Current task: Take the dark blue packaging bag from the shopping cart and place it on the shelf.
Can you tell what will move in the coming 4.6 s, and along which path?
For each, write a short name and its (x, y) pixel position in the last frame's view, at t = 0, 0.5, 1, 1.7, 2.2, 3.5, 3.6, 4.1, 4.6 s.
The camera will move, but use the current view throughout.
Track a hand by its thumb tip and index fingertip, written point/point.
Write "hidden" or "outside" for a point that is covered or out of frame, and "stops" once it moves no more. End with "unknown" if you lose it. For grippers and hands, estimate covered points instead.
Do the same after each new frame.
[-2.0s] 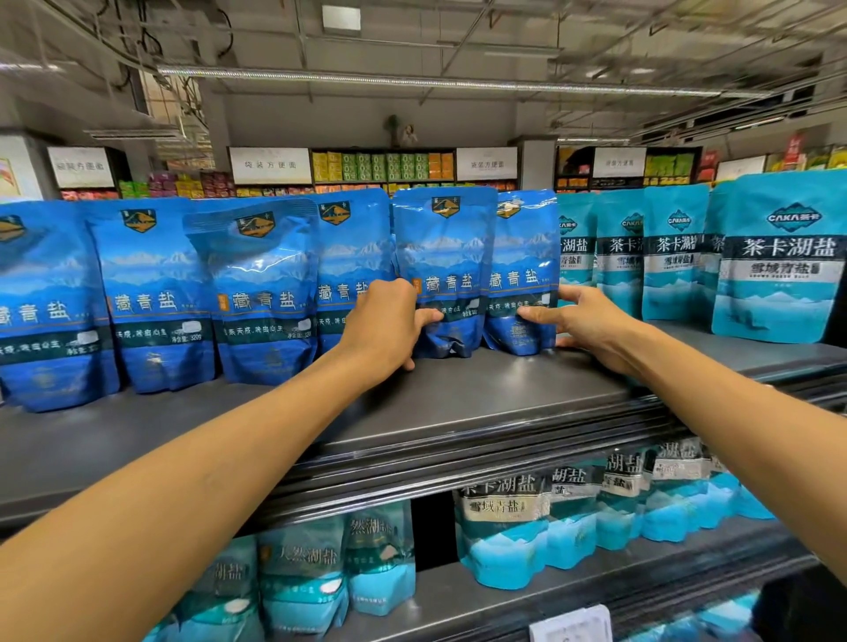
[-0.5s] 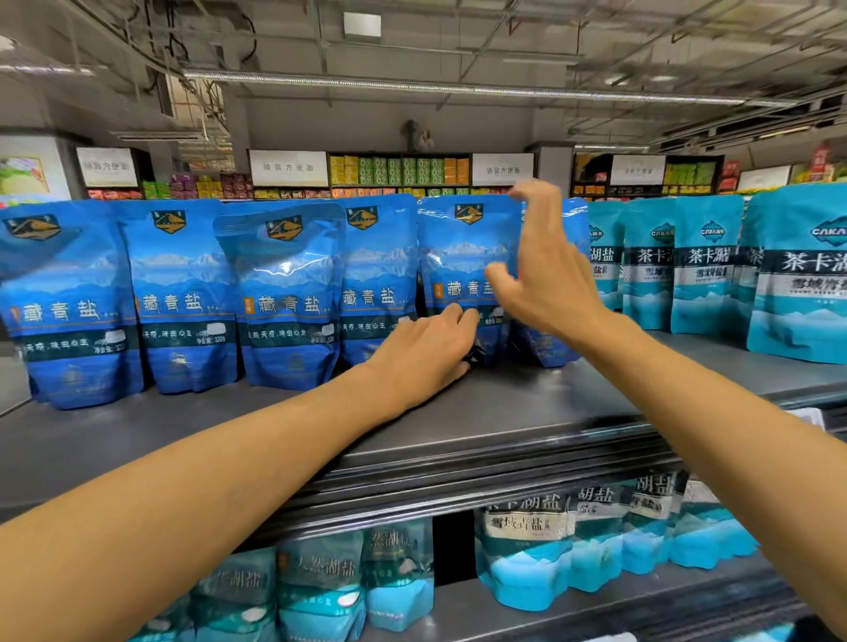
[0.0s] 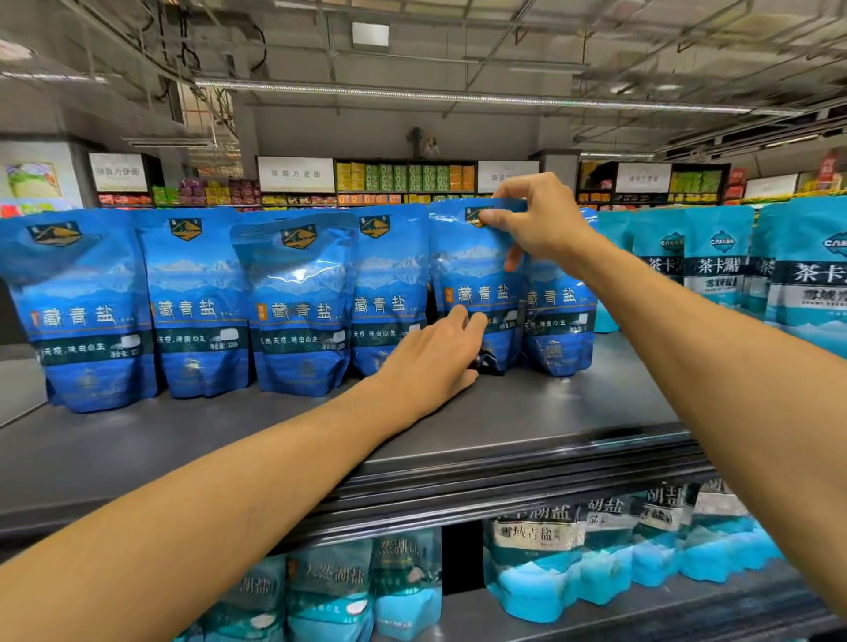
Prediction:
dark blue salt bag: (478, 283) (505, 265) (481, 276) (477, 289) stops
left hand: (476, 363)/(471, 332) (472, 334)/(483, 342) (453, 355)/(462, 349) (470, 352)/(465, 352) (530, 319)/(527, 329) outside outside unknown
right hand: (481, 214)/(494, 223) (515, 185)/(527, 194) (492, 201)/(499, 209) (485, 217)/(500, 201) (562, 217)/(575, 213) unknown

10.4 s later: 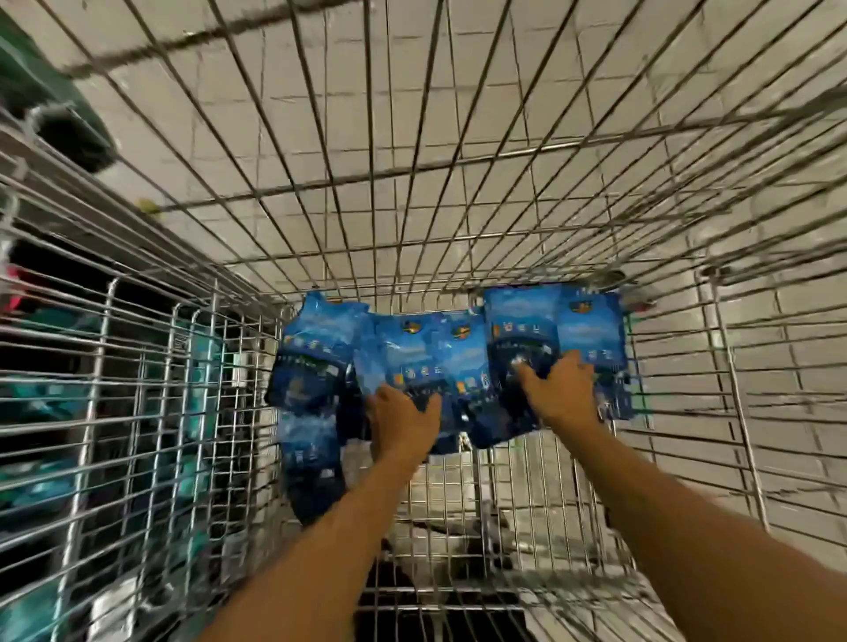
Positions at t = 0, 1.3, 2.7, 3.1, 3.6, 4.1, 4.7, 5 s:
dark blue salt bag: (404, 377) (366, 427) hidden hidden hidden hidden hidden hidden
dark blue salt bag: (524, 347) (592, 428) hidden hidden hidden hidden hidden hidden
left hand: (436, 394)/(394, 394) (394, 482)/(361, 440) unknown
right hand: (517, 364)/(556, 369) (584, 463)/(607, 402) unknown

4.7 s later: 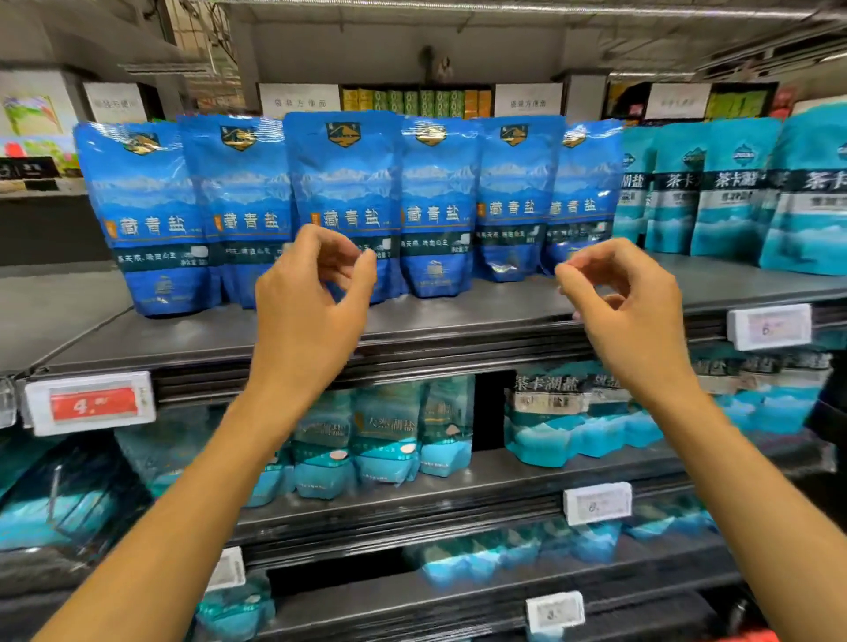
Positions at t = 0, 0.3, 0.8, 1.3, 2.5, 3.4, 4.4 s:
dark blue salt bag: hidden hidden hidden outside outside outside (490, 183)
dark blue salt bag: hidden hidden hidden outside outside outside (627, 193)
left hand: (369, 251)/(357, 261) (586, 424)/(584, 426) outside outside outside outside (515, 220)/(475, 213)
right hand: (559, 267)/(564, 273) (705, 440)/(710, 450) outside outside outside outside (608, 221)/(617, 199)

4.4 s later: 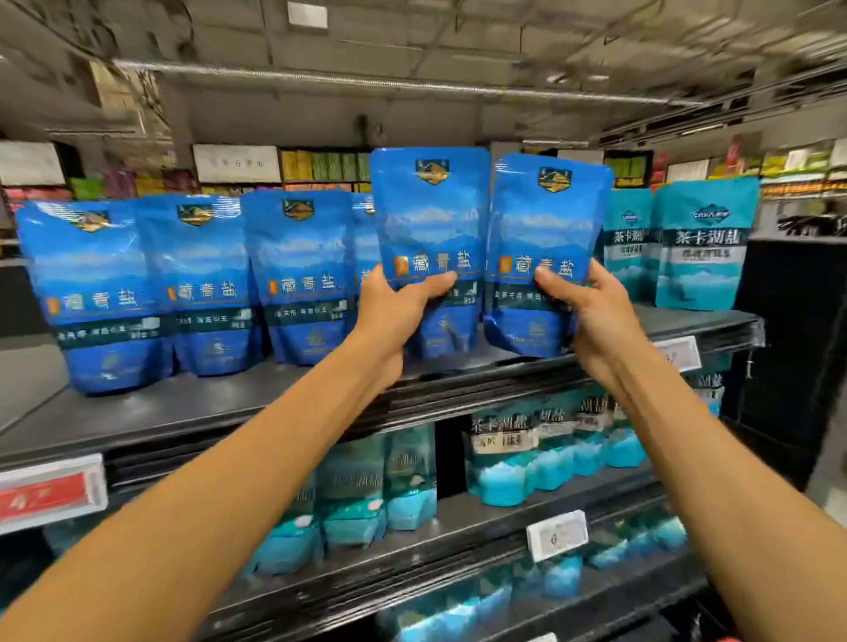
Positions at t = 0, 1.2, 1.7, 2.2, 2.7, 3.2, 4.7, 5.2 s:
dark blue salt bag: (431, 249) (445, 264) stops
dark blue salt bag: (543, 254) (519, 259) stops
left hand: (456, 280)/(420, 273) (456, 328)/(416, 305) (458, 281)/(441, 304) (625, 411)/(625, 429) outside outside outside outside
right hand: (531, 277)/(536, 259) (522, 302)/(522, 280) (541, 276)/(551, 293) (717, 363)/(713, 370) outside outside outside outside

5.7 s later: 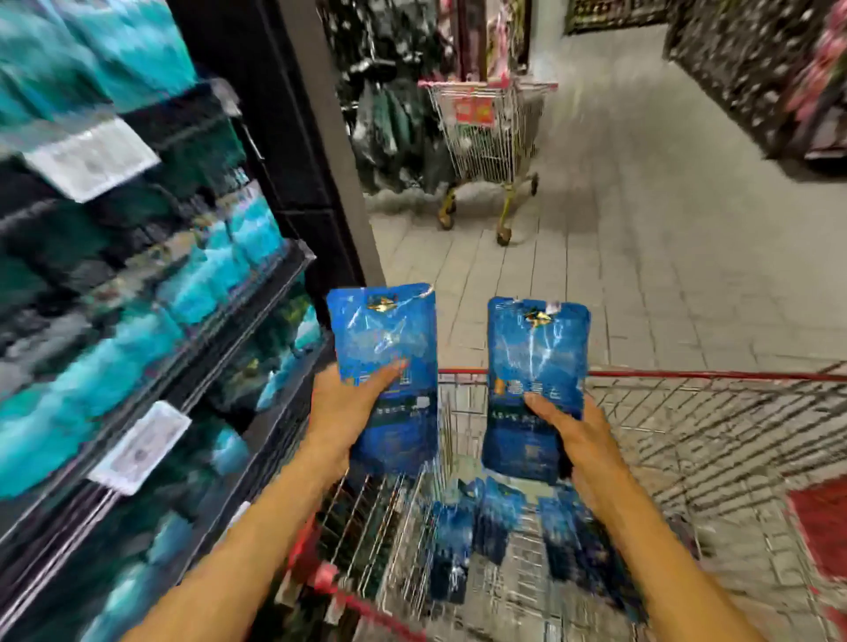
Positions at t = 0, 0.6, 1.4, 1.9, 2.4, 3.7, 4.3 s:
dark blue salt bag: (386, 377) outside hidden hidden hidden hidden hidden
dark blue salt bag: (535, 389) (112, 307) hidden hidden hidden hidden hidden
left hand: (401, 371)/(393, 364) outside unknown
right hand: (527, 401)/(530, 384) (38, 359)/(57, 318) unknown

